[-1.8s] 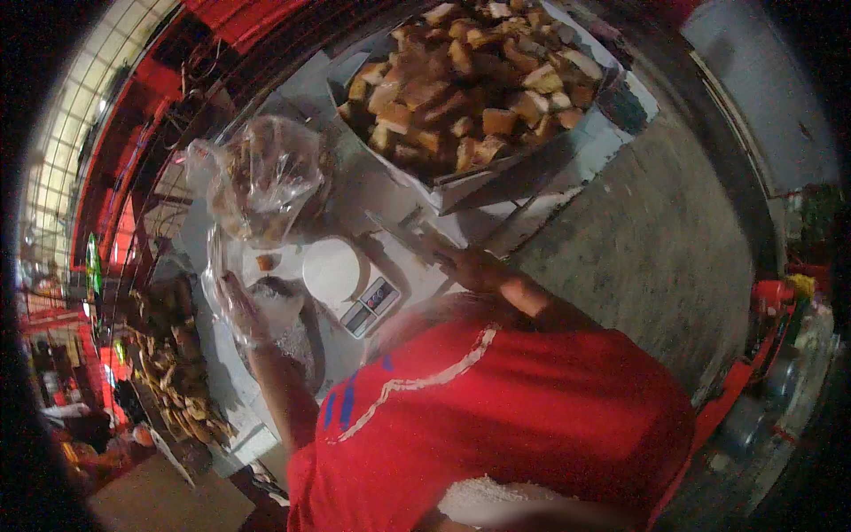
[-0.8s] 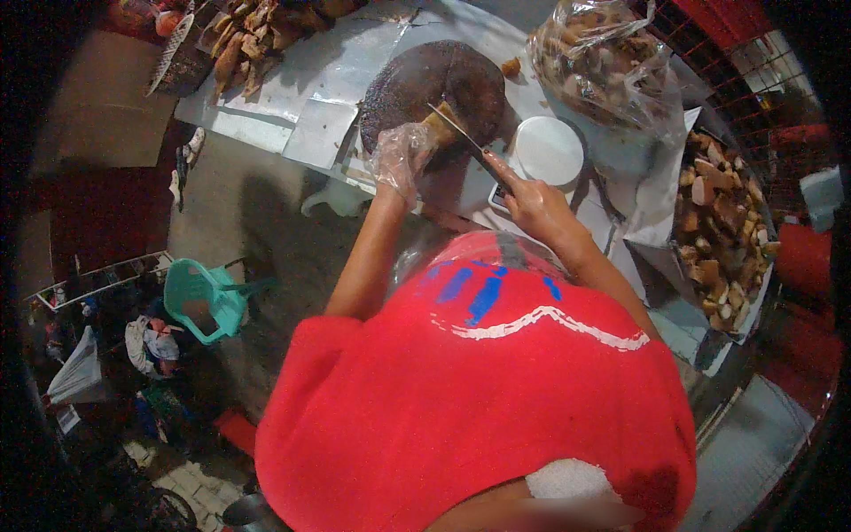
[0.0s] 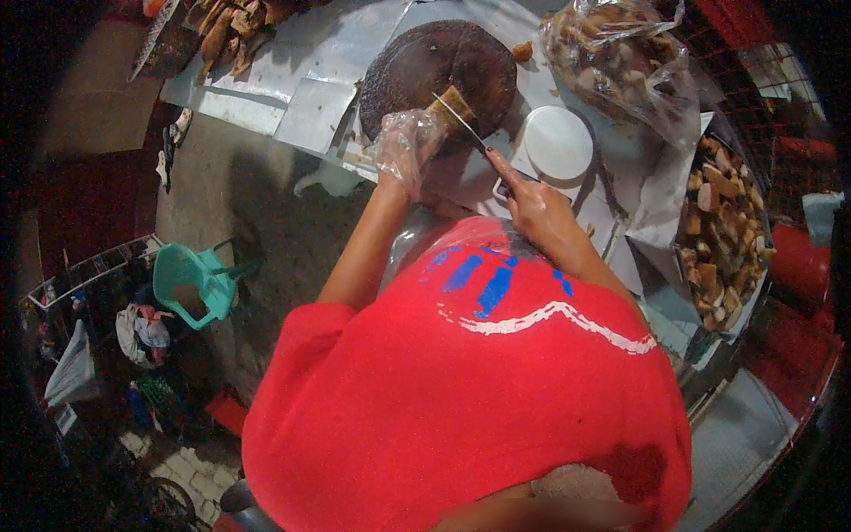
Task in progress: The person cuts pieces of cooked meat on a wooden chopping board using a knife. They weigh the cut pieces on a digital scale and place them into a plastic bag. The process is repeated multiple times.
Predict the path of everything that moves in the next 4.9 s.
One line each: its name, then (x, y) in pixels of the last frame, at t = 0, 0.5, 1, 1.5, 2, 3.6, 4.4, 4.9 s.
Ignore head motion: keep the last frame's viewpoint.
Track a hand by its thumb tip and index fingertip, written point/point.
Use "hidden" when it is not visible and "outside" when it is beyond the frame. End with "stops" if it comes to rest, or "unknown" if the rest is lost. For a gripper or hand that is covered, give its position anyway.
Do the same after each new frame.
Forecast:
kitchen knife: (472, 132) (467, 133) (459, 125) (439, 107) (416, 81) (601, 182) (585, 246) (580, 224)
large wedge of cooked meat: (445, 113) (441, 113) (438, 111) (439, 113) (431, 107) hidden (423, 130) (423, 130)
rectangular chunk of cooked meat: hidden hidden hidden (453, 102) (449, 93) hidden (561, 145) (561, 145)
left hand: (437, 133)/(420, 114) (431, 136)/(415, 114) (423, 121)/(423, 126) (428, 132)/(415, 115) (420, 117)/(415, 115) (458, 111)/(473, 99) (523, 106)/(533, 67) (374, 83)/(364, 41)
right hand: (515, 199)/(495, 153) (509, 199)/(491, 153) (500, 191)/(479, 142) (482, 167)/(457, 122) (456, 131)/(435, 91) (583, 224)/(604, 189) (560, 282)/(593, 263) (559, 261)/(587, 235)

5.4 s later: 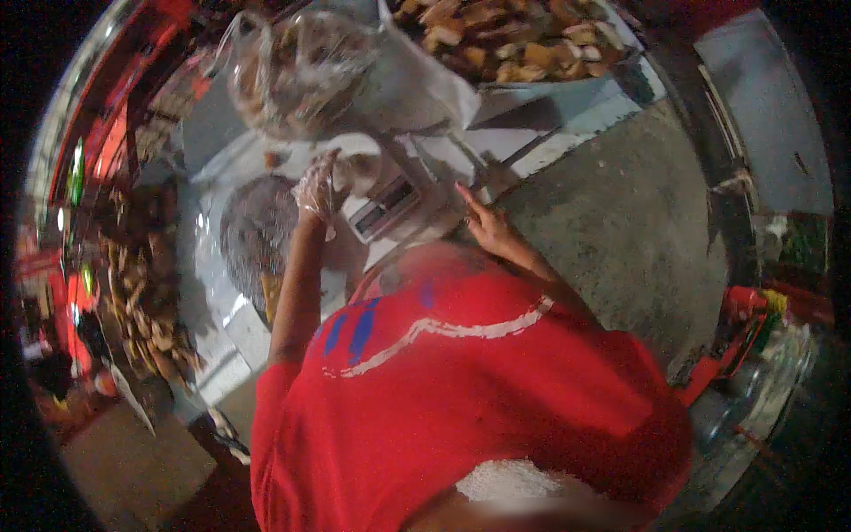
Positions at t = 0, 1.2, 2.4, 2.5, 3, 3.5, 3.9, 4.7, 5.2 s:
kitchen knife: (439, 176) (458, 172) (400, 158) (420, 159) (429, 166) (421, 165) (431, 164) (315, 193) (310, 197)
large wedge of cooked meat: (271, 294) (271, 294) (320, 191) (339, 168) (350, 163) (350, 163) (350, 161) (290, 243) (280, 239)
left hand: (345, 184)/(336, 155) (236, 221)/(223, 203) (331, 204)/(309, 194) (346, 180)/(326, 171) (283, 211)/(249, 197) (253, 249)/(224, 244) (359, 162)/(358, 138) (312, 265)/(290, 259) (278, 247)/(264, 249)
right hand: (470, 218)/(463, 182) (477, 214)/(474, 177) (447, 189)/(419, 156) (460, 194)/(438, 156) (460, 206)/(446, 167) (455, 203)/(436, 168) (463, 205)/(450, 167) (371, 205)/(329, 179) (364, 199)/(322, 183)

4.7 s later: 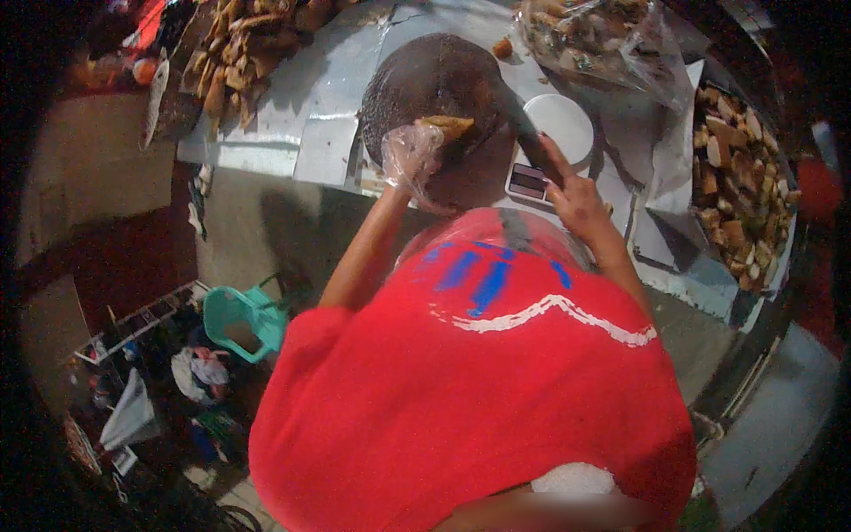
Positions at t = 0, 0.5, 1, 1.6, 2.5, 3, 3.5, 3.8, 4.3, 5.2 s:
kitchen knife: (524, 130) (515, 126) (482, 141) (451, 126) (437, 100) (439, 110) (450, 107) (442, 146) (433, 137) (628, 239)
large wedge of cooked meat: (447, 129) (449, 121) (457, 150) (449, 140) (446, 150) (442, 164) (421, 170) (415, 170) (414, 186) (579, 154)
left hand: (443, 161)/(428, 136) (435, 121)/(420, 109) (439, 143)/(429, 128) (441, 149)/(426, 129) (451, 153)/(430, 129) (449, 164)/(439, 149) (414, 172)/(408, 157) (410, 180)/(401, 169) (419, 200)/(406, 176) (565, 140)/(550, 103)
right hand: (549, 187)/(547, 138) (548, 175)/(536, 130) (524, 201)/(507, 153) (489, 193)/(471, 143) (473, 160)/(459, 112) (480, 176)/(465, 128) (486, 174)/(474, 122) (480, 200)/(464, 150) (465, 171)/(444, 128) (609, 276)/(636, 253)

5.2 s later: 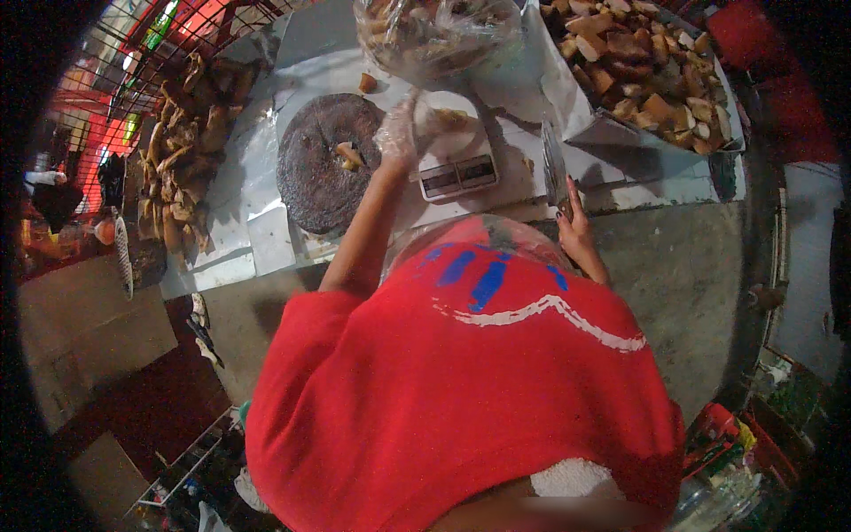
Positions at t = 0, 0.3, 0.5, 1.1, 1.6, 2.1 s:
kitchen knife: (555, 170) (533, 155) (521, 143) (525, 161) (575, 196) (553, 181)
large wedge of cooked meat: (447, 120) (448, 122) (448, 122) (448, 122) (474, 83) hidden
left hand: (442, 122)/(418, 103) (345, 157)/(302, 136) (291, 211)/(250, 208) (416, 148)/(417, 117) (474, 90)/(475, 85) outside
right hand: (563, 215)/(569, 176) (546, 202)/(547, 165) (534, 186)/(536, 147) (532, 196)/(539, 161) (562, 237)/(585, 209) (551, 233)/(565, 199)

